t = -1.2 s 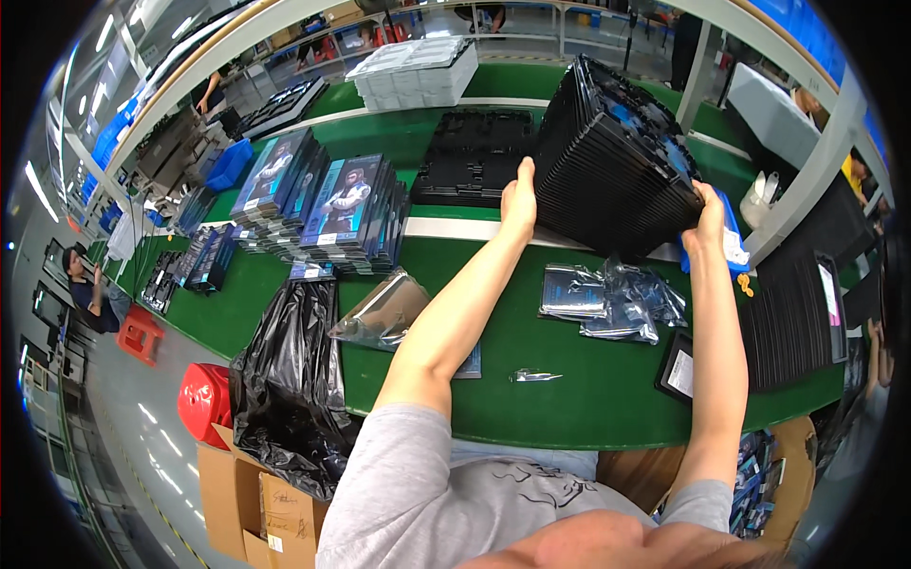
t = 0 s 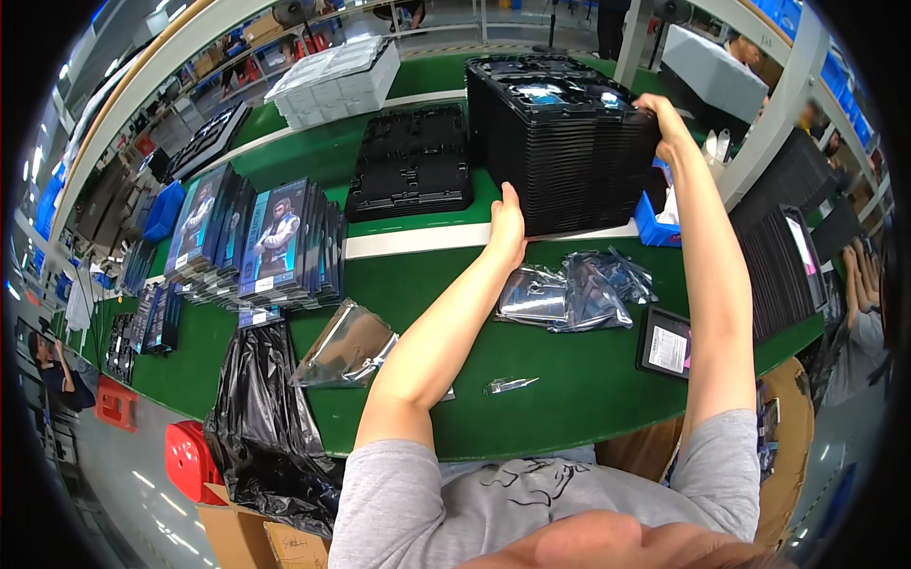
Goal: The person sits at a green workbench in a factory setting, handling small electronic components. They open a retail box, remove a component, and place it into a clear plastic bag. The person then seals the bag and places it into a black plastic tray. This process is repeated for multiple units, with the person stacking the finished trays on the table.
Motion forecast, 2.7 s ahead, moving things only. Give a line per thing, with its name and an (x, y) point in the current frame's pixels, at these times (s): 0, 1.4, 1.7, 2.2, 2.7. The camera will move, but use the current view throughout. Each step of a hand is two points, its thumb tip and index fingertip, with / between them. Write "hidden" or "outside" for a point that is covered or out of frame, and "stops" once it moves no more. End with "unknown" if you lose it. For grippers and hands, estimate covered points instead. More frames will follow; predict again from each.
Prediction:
left hand: (501, 183)/(525, 189) (491, 167)/(492, 196) (491, 165)/(487, 196) (495, 168)/(498, 196) (498, 174)/(501, 181)
right hand: (635, 99)/(638, 106) (638, 124)/(634, 126) (644, 122)/(639, 127) (646, 124)/(642, 127) (650, 128)/(645, 131)

